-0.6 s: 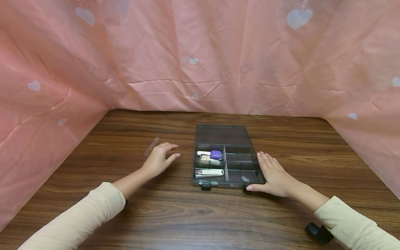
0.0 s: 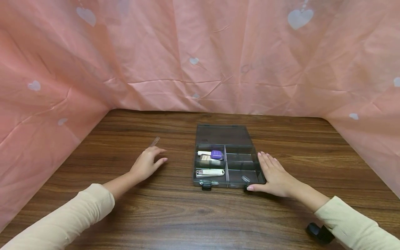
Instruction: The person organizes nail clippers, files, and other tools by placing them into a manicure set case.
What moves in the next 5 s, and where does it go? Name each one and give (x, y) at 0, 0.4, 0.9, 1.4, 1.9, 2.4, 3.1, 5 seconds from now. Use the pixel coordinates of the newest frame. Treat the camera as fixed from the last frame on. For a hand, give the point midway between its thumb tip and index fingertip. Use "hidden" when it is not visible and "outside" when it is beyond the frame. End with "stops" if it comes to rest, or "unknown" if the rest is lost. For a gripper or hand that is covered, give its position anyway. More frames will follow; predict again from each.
clear glass nail file: (152, 144) (152, 144) (152, 146) (152, 145) (157, 148) (158, 147) (159, 147) (166, 144)
left hand: (170, 155) (159, 150) (152, 152) (150, 153) (150, 153) (150, 152) (152, 148) (157, 144)

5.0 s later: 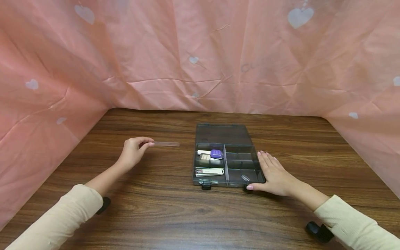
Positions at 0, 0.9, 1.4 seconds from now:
clear glass nail file: (166, 144) (184, 147) (194, 149)
left hand: (156, 143) (176, 146) (186, 147)

